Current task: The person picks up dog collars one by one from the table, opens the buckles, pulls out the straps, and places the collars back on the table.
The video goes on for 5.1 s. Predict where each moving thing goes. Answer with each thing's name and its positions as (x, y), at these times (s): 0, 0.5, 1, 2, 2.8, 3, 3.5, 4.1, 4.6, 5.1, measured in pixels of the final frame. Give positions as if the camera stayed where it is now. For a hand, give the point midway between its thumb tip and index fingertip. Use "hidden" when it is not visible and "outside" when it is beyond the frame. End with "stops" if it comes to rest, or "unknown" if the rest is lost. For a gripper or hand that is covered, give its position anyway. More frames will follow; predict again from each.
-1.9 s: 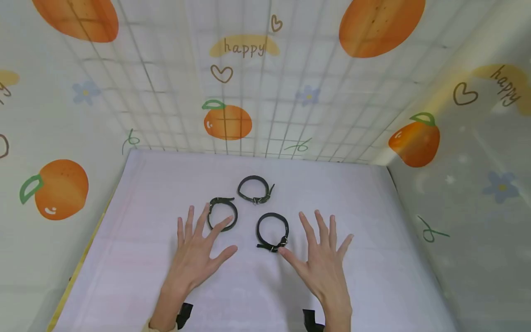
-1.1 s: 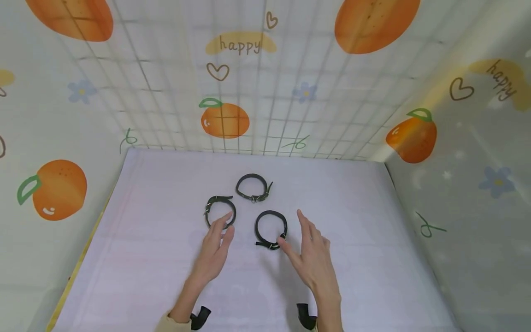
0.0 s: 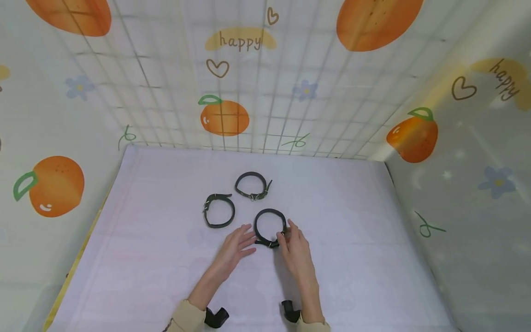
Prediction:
black dog collar with metal buckle: (270, 228) (265, 226) (261, 225) (267, 238) (273, 239) (274, 239) (272, 245) stops
left hand: (265, 223) (263, 224) (266, 225) (276, 233) (273, 232) (274, 230) (283, 236) (279, 231) (282, 234) (278, 229)
right hand: (300, 224) (296, 221) (289, 224) (286, 232) (291, 233) (290, 234) (285, 238) stops

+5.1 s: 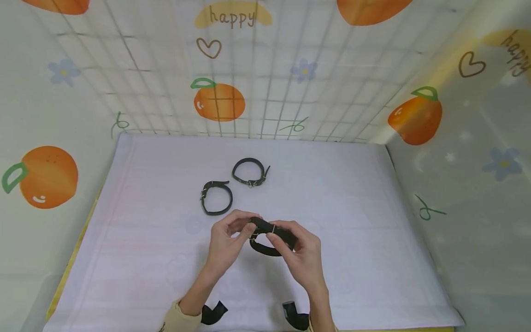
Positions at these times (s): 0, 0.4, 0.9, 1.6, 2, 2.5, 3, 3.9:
black dog collar with metal buckle: (270, 236) (268, 238) (266, 231) (257, 228) (254, 229) (256, 229) (256, 227) (253, 229)
left hand: (276, 218) (272, 215) (277, 215) (272, 207) (271, 207) (278, 212) (277, 213) (273, 210)
right hand: (286, 228) (287, 226) (289, 219) (283, 210) (283, 205) (281, 210) (284, 210) (274, 207)

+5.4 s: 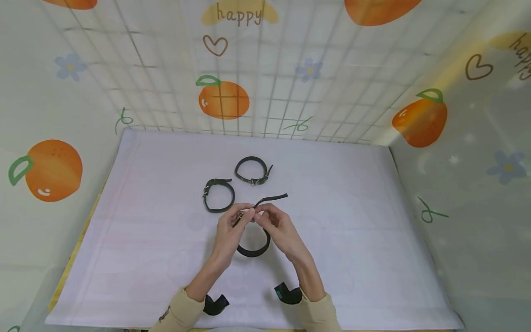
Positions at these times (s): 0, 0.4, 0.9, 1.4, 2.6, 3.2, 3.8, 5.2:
right hand: (271, 212) (276, 214) (281, 213) (277, 215) (286, 210) (284, 212) (286, 214) (290, 211)

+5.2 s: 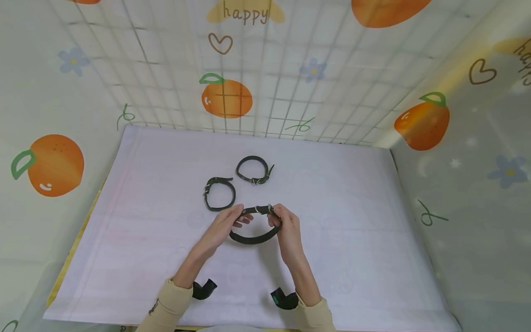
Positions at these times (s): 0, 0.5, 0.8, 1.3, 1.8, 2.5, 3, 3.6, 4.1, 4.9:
black dog collar with metal buckle: (255, 225) (257, 231) (258, 215) (255, 169) (258, 150) stops
left hand: (264, 210) (251, 196) (241, 178) (221, 157) (223, 148) (231, 143) (231, 144) (229, 144) (225, 143) (243, 145)
right hand: (291, 211) (299, 192) (313, 175) (324, 159) (324, 149) (323, 148) (321, 149) (322, 149) (325, 149) (299, 155)

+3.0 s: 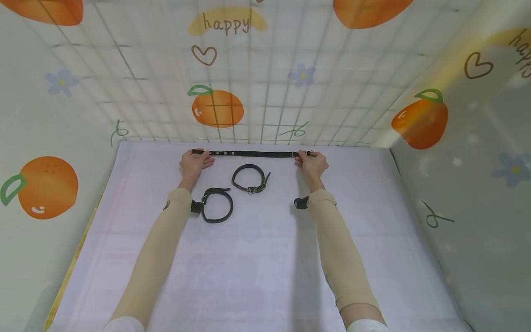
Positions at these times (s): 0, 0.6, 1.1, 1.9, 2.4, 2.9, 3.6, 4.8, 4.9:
olive green dog collar with metal buckle: (250, 179) (250, 179) (250, 179) (250, 179) (250, 179) (250, 180) (249, 190) (257, 216) (257, 216)
left hand: (226, 152) (224, 153) (220, 152) (237, 153) (253, 167) (258, 170) (264, 172) (263, 210) (264, 209)
right hand: (318, 152) (318, 153) (322, 152) (295, 160) (284, 170) (281, 173) (272, 173) (273, 204) (274, 204)

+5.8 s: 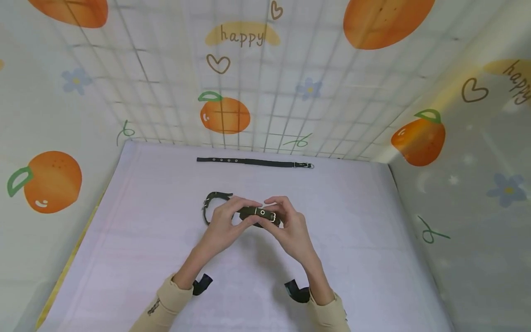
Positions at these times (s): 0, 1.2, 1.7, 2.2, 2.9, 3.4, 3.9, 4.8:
left hand: (277, 211) (274, 208) (272, 208) (268, 208) (263, 202) (263, 202) (267, 208) (263, 204)
right hand: (278, 210) (284, 205) (290, 200) (280, 203) (278, 206) (275, 210) stops

